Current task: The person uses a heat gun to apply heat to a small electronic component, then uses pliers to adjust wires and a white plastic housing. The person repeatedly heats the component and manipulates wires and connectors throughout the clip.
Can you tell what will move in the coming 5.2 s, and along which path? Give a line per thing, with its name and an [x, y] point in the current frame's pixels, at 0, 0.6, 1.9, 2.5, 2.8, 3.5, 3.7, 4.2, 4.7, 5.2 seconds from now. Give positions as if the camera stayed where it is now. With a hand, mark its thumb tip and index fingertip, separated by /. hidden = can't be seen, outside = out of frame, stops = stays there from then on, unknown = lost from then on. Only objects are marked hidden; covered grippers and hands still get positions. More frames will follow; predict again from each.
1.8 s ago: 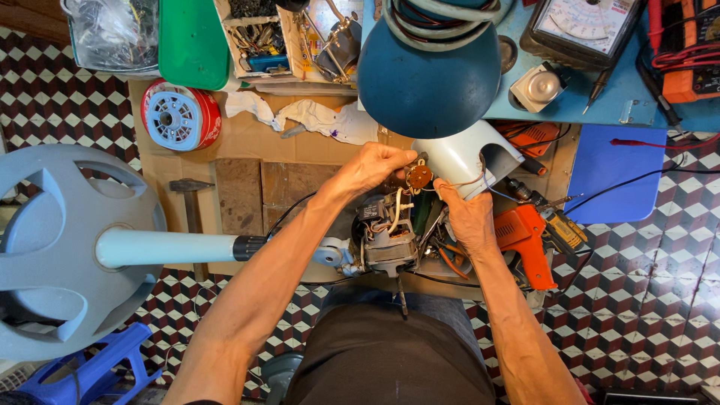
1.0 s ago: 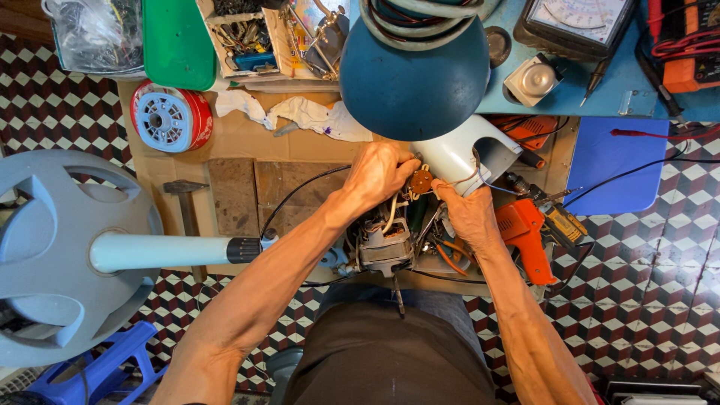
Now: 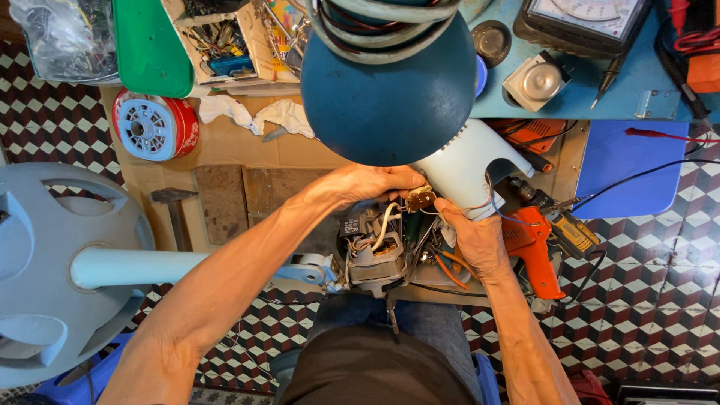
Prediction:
light blue-white plastic fan motor housing: [472, 166] [466, 166] [455, 166] [381, 171] [263, 211] [236, 176] [248, 178] [265, 186] [268, 188] [254, 184]
small round rotary switch with wires: [421, 198] [417, 203] [336, 197] stops
left hand: [423, 179]/[417, 190] [406, 185]/[396, 189] [372, 156]/[364, 138] [296, 300]/[227, 189] [262, 316]/[179, 152] [196, 154]/[222, 123] [201, 143]/[242, 121] [215, 132]/[272, 149] [208, 143]/[265, 136] [206, 157]/[244, 124]
right hand: [440, 206]/[442, 192] [434, 207]/[435, 202] [444, 214]/[442, 199] [407, 229]/[382, 217] [334, 232]/[309, 234] [295, 218]/[298, 194] [300, 215]/[303, 204] [281, 234]/[284, 220] [293, 233]/[301, 230] [299, 225]/[310, 235]

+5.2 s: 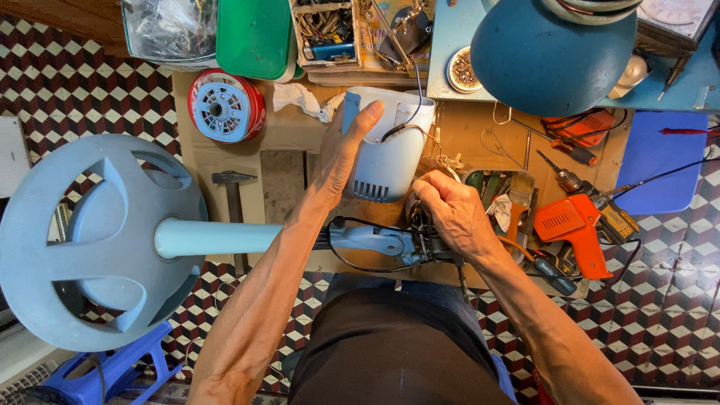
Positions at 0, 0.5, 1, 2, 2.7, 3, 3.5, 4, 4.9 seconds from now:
light blue-white plastic fan motor housing: [386, 144] [391, 135] [390, 144] [425, 138] [409, 133] [390, 141] [397, 146] [396, 137] [407, 168]
left hand: [372, 110]/[367, 95] [376, 109]/[364, 83] [369, 106]/[370, 105] [437, 189]/[377, 96] [395, 126]/[379, 75] [365, 100]/[368, 96] [379, 93]/[375, 95] [379, 103]/[372, 81] [397, 236]/[372, 110]
right hand: [420, 183]/[420, 197] [426, 175]/[422, 190] [431, 172]/[424, 186] [430, 174]/[426, 189] [440, 169]/[433, 197] [449, 174]/[429, 192] [432, 181]/[430, 180] [441, 162]/[429, 190] [420, 194]/[412, 179]

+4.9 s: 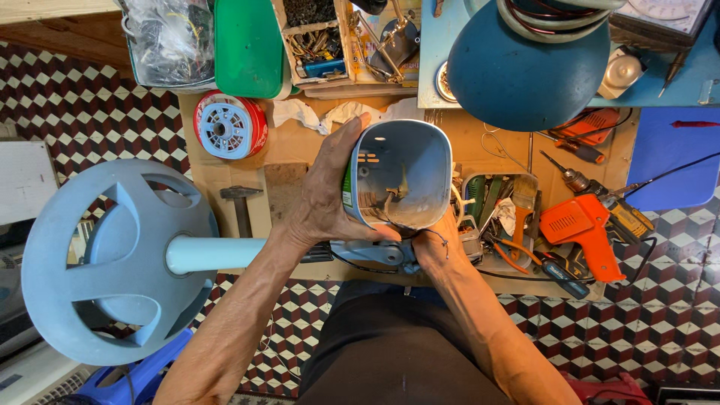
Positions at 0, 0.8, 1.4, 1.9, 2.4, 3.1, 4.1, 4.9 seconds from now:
light blue-white plastic fan motor housing: [397, 177] [392, 153] [416, 160] [428, 158] [422, 142] [379, 156] stops
small round rotary switch with wires: [446, 165] [446, 165] [446, 165] [446, 165] [446, 165] [446, 165] [446, 165] [448, 149]
left hand: [393, 243]/[358, 123] [386, 231]/[339, 99] [406, 240]/[375, 112] [414, 240]/[386, 105] [416, 221]/[362, 76] [352, 98]/[371, 123] [349, 116]/[350, 100] [364, 107]/[351, 99]
right hand: [419, 199]/[412, 184] [427, 207]/[411, 186] [412, 207]/[408, 200] [411, 214]/[406, 196] [412, 202]/[408, 187] [405, 194]/[413, 184] [414, 173]/[401, 199] [455, 155]/[442, 149]

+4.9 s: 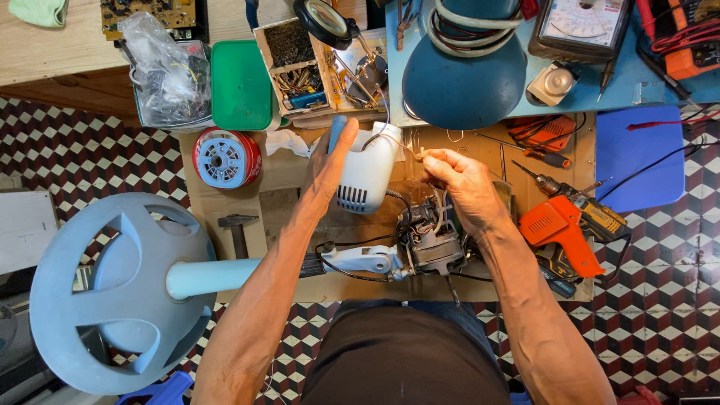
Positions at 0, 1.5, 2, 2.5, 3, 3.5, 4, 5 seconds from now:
light blue-white plastic fan motor housing: [364, 166] [393, 175] [398, 161] stops
small round rotary switch with wires: [428, 161] [428, 165] [431, 170] [439, 169] [441, 175] [472, 170] [475, 179] [480, 179]
left hand: [349, 126]/[340, 123] [378, 146]/[360, 126] [423, 159]/[428, 151] [412, 134]/[419, 145] [401, 135]/[413, 141] [392, 143]/[403, 144] [406, 162]/[408, 150] [444, 176]/[417, 137]
right hand: [432, 163]/[421, 160] [436, 161]/[428, 165] [437, 170]/[431, 169] [457, 153]/[443, 150] [448, 159]/[439, 169] [474, 175]/[480, 156] [469, 197]/[490, 166] [484, 188]/[489, 169]

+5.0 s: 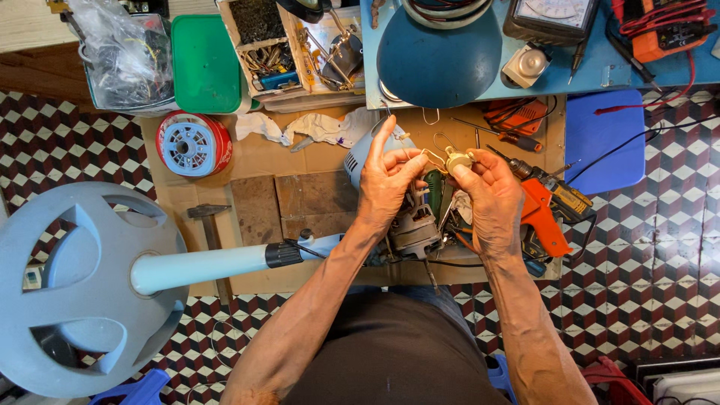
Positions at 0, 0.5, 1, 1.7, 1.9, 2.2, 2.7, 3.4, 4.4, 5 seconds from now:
small round rotary switch with wires: [458, 161] [458, 153] [455, 158] [453, 153] [452, 151] [452, 157] [441, 159] [437, 157] [430, 160] [433, 144]
left hand: [422, 159]/[394, 120] [412, 155]/[396, 129] [410, 157]/[400, 134] [404, 153]/[403, 136] [396, 153]/[396, 145] [391, 149]/[403, 143] [390, 145]/[405, 144] [387, 152]/[400, 142] [387, 148]/[400, 140] [399, 145]/[384, 120]
right hand: [463, 170]/[467, 151] [472, 156]/[468, 145] [474, 151]/[466, 148] [472, 148]/[461, 143] [465, 159]/[461, 140] [458, 168]/[459, 142] [444, 167]/[451, 145] [438, 175]/[444, 144] [430, 173]/[439, 154] [435, 160]/[444, 135]

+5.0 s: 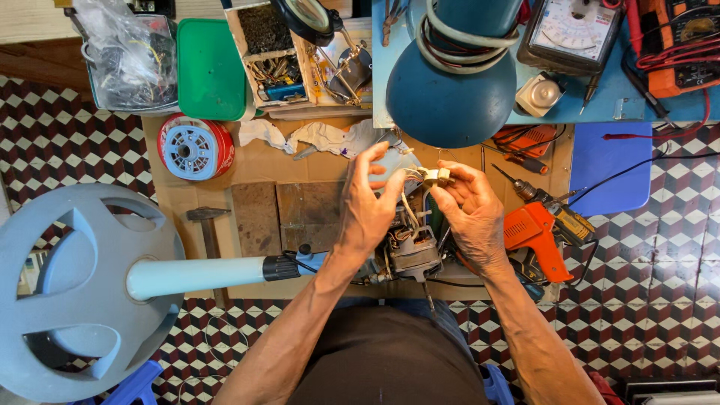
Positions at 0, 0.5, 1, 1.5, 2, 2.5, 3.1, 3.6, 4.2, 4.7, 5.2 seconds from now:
small round rotary switch with wires: [435, 175] [438, 168] [433, 165] [433, 167] [426, 165] [420, 167] [414, 171] [415, 172] [435, 171] [438, 170] [427, 167]
left hand: [401, 176]/[387, 148] [429, 166]/[432, 158] [421, 164]/[426, 164] [416, 158]/[422, 163] [407, 159]/[420, 162] [403, 163]/[423, 154] [400, 164]/[420, 154] [401, 165]/[419, 160] [418, 171]/[426, 162] [428, 174]/[433, 165] [430, 177]/[422, 162]
right hand: [437, 193]/[447, 167] [449, 166]/[445, 153] [449, 165]/[442, 152] [446, 171]/[441, 153] [431, 177]/[434, 160] [421, 182]/[431, 161] [417, 187]/[428, 166] [416, 190]/[426, 171] [446, 182]/[445, 164] [454, 178]/[445, 164] [450, 172]/[452, 159]

